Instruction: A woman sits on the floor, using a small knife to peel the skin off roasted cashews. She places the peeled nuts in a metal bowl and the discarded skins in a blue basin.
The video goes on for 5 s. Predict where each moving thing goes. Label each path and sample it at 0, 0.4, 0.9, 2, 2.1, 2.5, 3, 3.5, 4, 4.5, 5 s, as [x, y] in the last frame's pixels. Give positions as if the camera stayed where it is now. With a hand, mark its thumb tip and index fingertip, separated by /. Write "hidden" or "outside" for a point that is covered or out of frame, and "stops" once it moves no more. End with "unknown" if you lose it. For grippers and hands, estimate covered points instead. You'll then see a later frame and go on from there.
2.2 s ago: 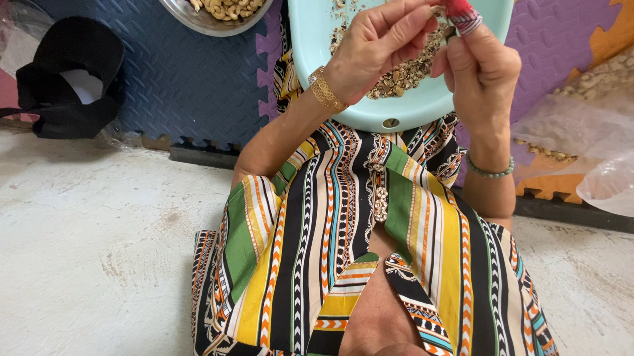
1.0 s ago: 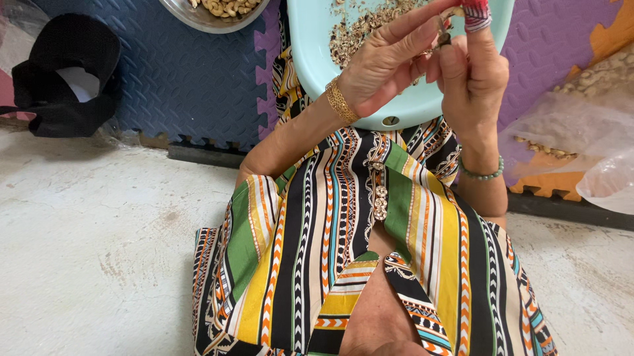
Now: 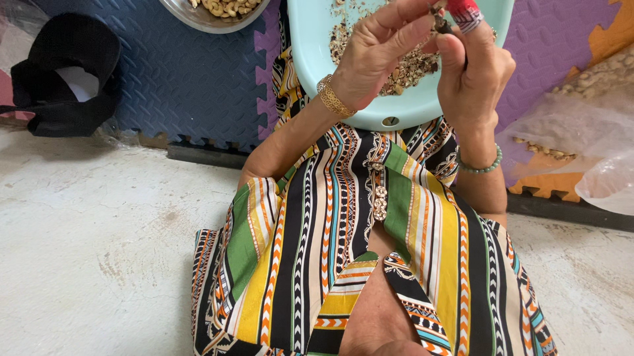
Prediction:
small dark-handled knife: [443, 29] [451, 25] [462, 34] [444, 50] [444, 49] [444, 46] [447, 48] [446, 52] [450, 52] [447, 55] [452, 49]
cashew nut: [438, 7] [442, 13] [443, 7] [428, 14] [430, 14] [432, 17] [434, 27] [434, 27] [438, 32] [436, 42] [441, 29]
left hand: [424, 26]/[436, 0] [427, 26]/[440, 0] [430, 21]/outside [415, 18]/outside [416, 20]/[431, 0] [420, 21]/[431, 4] [420, 31]/[433, 14] [424, 30]/[437, 14] [428, 32]/[442, 19] [424, 37]/[441, 27] [431, 24]/[440, 4]
right hand: [448, 39]/[448, 15] [458, 30]/outside [469, 37]/outside [447, 49]/[445, 12] [446, 49]/[445, 11] [448, 45]/[446, 10] [452, 47]/[445, 29] [451, 49]/[439, 31] [457, 52]/[451, 32] [454, 58]/[450, 38] [461, 51]/[459, 24]

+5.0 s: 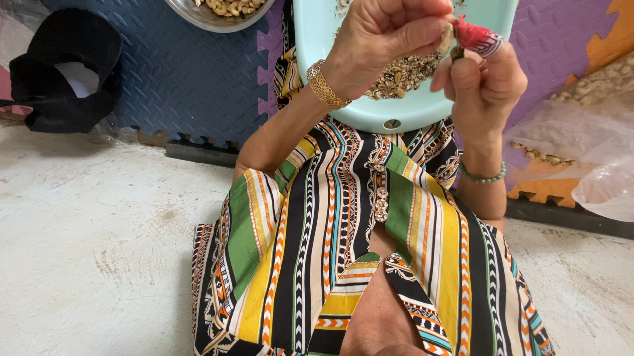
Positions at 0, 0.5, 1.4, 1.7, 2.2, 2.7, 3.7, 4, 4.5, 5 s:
small dark-handled knife: [457, 54] [459, 56] [467, 53] [462, 47] [459, 46] [462, 47] [461, 46] [462, 46] [463, 50] [467, 42]
cashew nut: [447, 35] [452, 28] [456, 17] [460, 16] [460, 13] [460, 18] [455, 23] [457, 23] [456, 30] [456, 33]
left hand: [438, 29]/[446, 11] [441, 27]/[455, 9] [442, 32]/[456, 6] [444, 34]/[458, 4] [447, 37]/[456, 4] [447, 39]/[459, 3] [444, 38]/[460, 4] [447, 40]/[462, 4] [444, 43]/[466, 15] [442, 42]/[466, 12]
right hand: [465, 57]/[463, 30] [469, 56]/[468, 25] [472, 53]/[474, 19] [467, 54]/[451, 50] [465, 49]/[472, 17] [468, 54]/[477, 14] [468, 54]/[456, 39] [470, 53]/[469, 18] [469, 56]/[470, 21] [473, 45]/[473, 30]

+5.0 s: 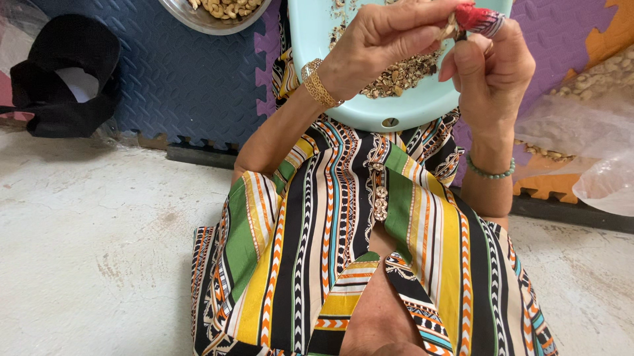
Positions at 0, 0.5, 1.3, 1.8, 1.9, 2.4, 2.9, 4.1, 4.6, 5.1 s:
small dark-handled knife: [461, 37] [480, 34] [450, 45] [448, 47] [448, 46] [454, 38] [456, 33] stops
cashew nut: [449, 28] [438, 12] [441, 13] [441, 17] [441, 17] [448, 9] stops
left hand: [434, 38]/[458, 6] [422, 18]/[443, 2] [429, 23]/[440, 0] [428, 24]/[444, 1] [430, 24]/[445, 2] [432, 26]/outside [434, 25]/outside stops
right hand: [466, 40]/[466, 25] [485, 33]/[483, 26] [454, 47]/[443, 27] [452, 50]/[443, 29] [454, 48]/[447, 22] [459, 47]/[468, 8] [464, 37]/[461, 9] [461, 42]/[450, 14] [465, 40]/[447, 35] [461, 36]/[460, 5]

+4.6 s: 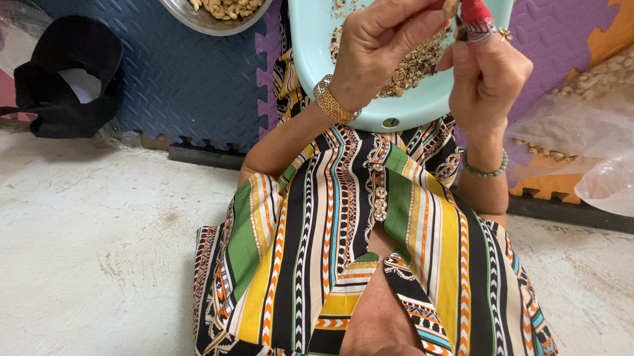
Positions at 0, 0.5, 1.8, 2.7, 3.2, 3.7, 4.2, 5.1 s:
small dark-handled knife: [461, 35] [456, 34] [466, 27] [468, 25] [477, 25] [467, 23] [472, 14] [467, 33]
right hand: [466, 41]/[448, 36] [463, 37]/[461, 6] [473, 39]/[463, 13] [475, 31]/[474, 27] [491, 21]/[485, 4] [471, 31]/[449, 47] [478, 23]/[481, 4] [477, 39]/[478, 6]

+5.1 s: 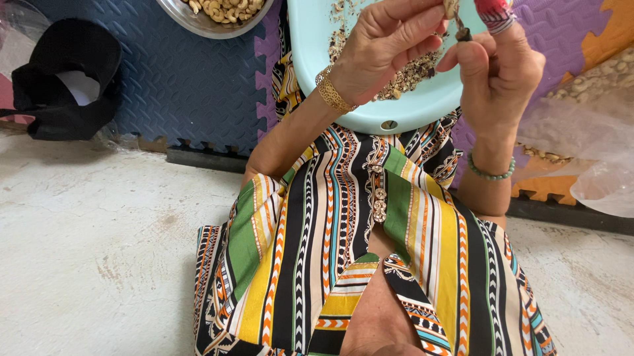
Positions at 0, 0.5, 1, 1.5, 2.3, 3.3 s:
small dark-handled knife: [463, 35] [462, 37] [463, 34] [470, 27] [463, 57] [450, 71]
left hand: [432, 24]/[446, 2] [432, 22]/[449, 0] [434, 27]/[448, 1] [431, 17]/[446, 8] [353, 8]/outside [431, 63]/[440, 21]
right hand: [473, 40]/[473, 10] [471, 42]/[472, 3] [470, 38]/[482, 10] [477, 32]/[457, 38] [477, 46]/[465, 4] [442, 82]/[430, 58]

